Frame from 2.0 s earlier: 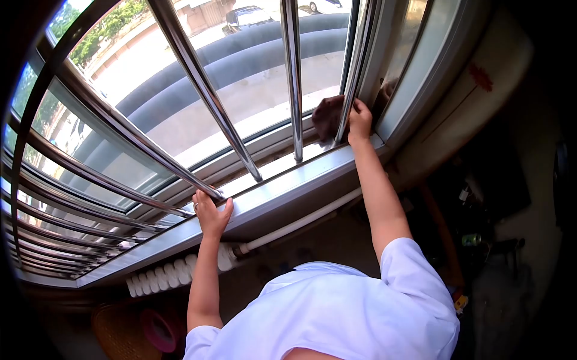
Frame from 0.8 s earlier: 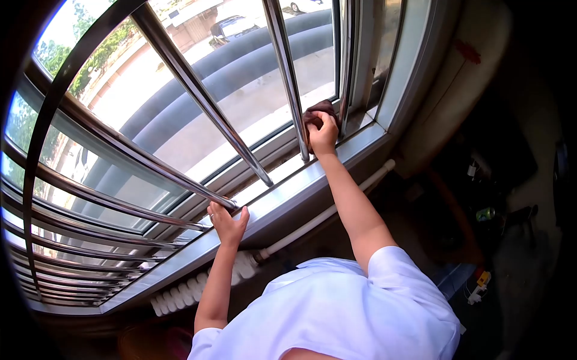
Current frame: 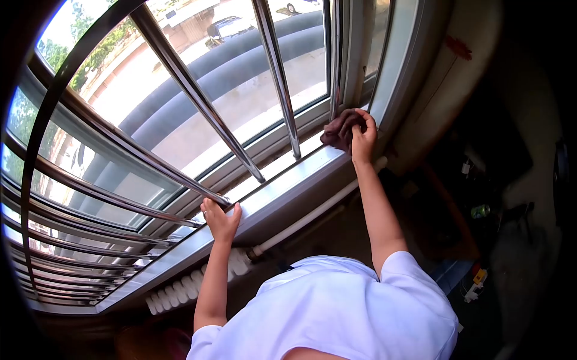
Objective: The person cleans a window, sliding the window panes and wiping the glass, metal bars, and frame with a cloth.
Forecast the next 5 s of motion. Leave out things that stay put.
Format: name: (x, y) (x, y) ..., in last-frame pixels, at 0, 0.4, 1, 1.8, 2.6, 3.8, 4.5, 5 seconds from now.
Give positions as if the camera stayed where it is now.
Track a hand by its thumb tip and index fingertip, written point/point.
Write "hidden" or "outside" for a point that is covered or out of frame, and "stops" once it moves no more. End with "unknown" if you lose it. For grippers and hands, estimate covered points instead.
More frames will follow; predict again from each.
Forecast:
dark brown cloth: (343, 129) (331, 114) (276, 192) (90, 251) (131, 259) (55, 229) (120, 242) (139, 242)
left hand: (235, 205)/(217, 198) (237, 201)/(217, 198) (239, 222)/(215, 208) (79, 252)/(80, 243) (139, 254)/(125, 254) (87, 279)/(77, 275) (101, 259)/(98, 261) (100, 257)/(98, 260)
right hand: (352, 120)/(355, 112) (332, 106)/(332, 102) (287, 194)/(283, 181) (141, 269)/(132, 270) (136, 261)/(127, 256) (64, 232)/(50, 234) (124, 246)/(119, 247) (146, 246)/(139, 247)

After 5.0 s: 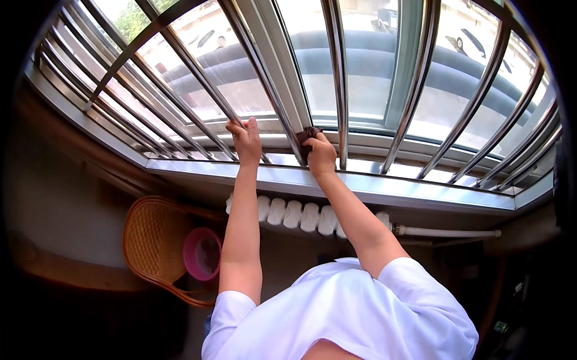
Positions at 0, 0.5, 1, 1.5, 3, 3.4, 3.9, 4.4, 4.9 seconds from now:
dark brown cloth: (307, 139) (236, 22) (278, 79) (313, 141) hidden hidden hidden outside (162, 51)
left hand: (252, 117)/(239, 119) (256, 118)/(241, 122) (254, 122)/(241, 119) (255, 125)/(241, 116) (294, 110)/(278, 96) (298, 114)/(284, 99) (294, 113)/(278, 97) (293, 109)/(277, 91) (161, 81)/(178, 48)
right hand: (313, 150)/(304, 144) (251, 11)/outside (281, 89)/(273, 72) (309, 153)/(305, 151) unknown

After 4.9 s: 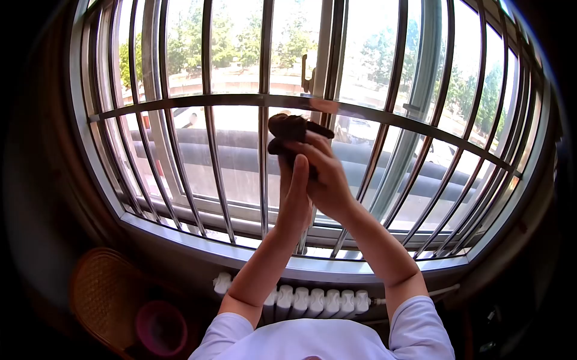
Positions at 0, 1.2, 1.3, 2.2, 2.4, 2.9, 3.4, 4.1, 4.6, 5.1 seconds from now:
dark brown cloth: (294, 135) (291, 204) (290, 219) (251, 235) (259, 238) (277, 251) (287, 238) (280, 245) (275, 249) (263, 231)
sliding window pane with handle: (239, 90) (239, 90) (239, 90) (239, 90) (239, 90) (239, 90) (239, 90) (239, 160) (264, 170) (263, 165)
left hand: (292, 160)/(289, 136) (306, 208)/(305, 197) (300, 226)/(298, 214) (252, 232)/(250, 226) (257, 241)/(261, 232) (274, 257)/(270, 245) (296, 246)/(294, 230) (289, 254)/(289, 238) (272, 251)/(272, 239) (258, 227)/(263, 221)
right hand: (298, 166)/(289, 142) (369, 136)/(380, 110) (370, 133)/(379, 107) (353, 128)/(367, 108) (342, 143)/(350, 124) (286, 261)/(292, 243) (316, 254)/(314, 240) (312, 226)/(293, 215) (338, 241)/(338, 239) (323, 282)/(320, 269)

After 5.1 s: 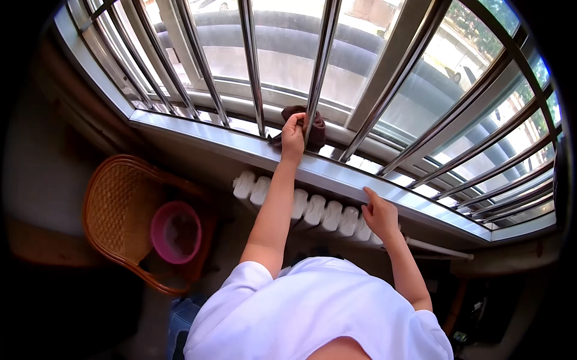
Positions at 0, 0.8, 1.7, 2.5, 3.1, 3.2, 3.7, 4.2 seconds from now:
dark brown cloth: (305, 128) (304, 146) (310, 148) (207, 104) (224, 109) (212, 110) (227, 108) (211, 105)
left hand: (299, 121)/(307, 115) (325, 154)/(323, 142) (315, 156)/(313, 148) (212, 103)/(207, 97) (226, 114)/(211, 105) (213, 112)/(201, 108) (221, 111)/(228, 102) (218, 111)/(213, 105)
right hand: (364, 208)/(365, 190) (358, 179)/(355, 172) (357, 184)/(353, 180) (261, 134)/(265, 116) (257, 140)/(263, 122) stops

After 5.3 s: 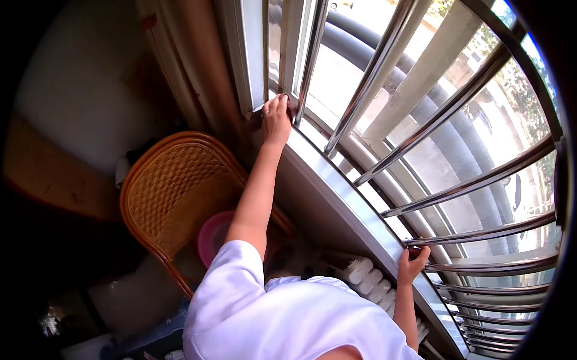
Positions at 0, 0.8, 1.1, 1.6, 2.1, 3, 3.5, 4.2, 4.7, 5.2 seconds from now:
dark brown cloth: (281, 111) (255, 100) (250, 121) (303, 162) (359, 224) outside (249, 107) outside (275, 99) outside
left hand: (284, 114)/(284, 98) (252, 101)/(237, 97) (248, 116)/(249, 116) (308, 159)/(280, 155) (366, 230)/(339, 215) outside (251, 100)/(232, 89) outside (282, 107)/(285, 100) outside

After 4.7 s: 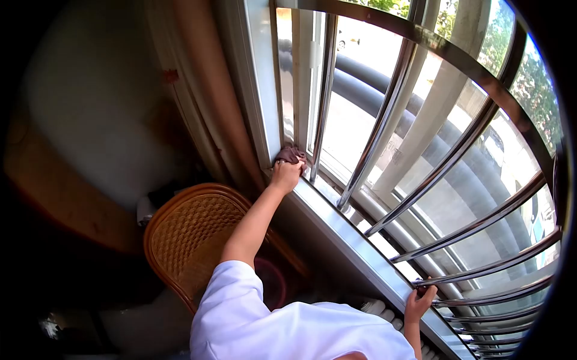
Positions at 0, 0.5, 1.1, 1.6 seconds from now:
dark brown cloth: (291, 158) (330, 3) (485, 100) (388, 2)
left hand: (298, 166)/(300, 160) outside (492, 107)/(512, 78) outside

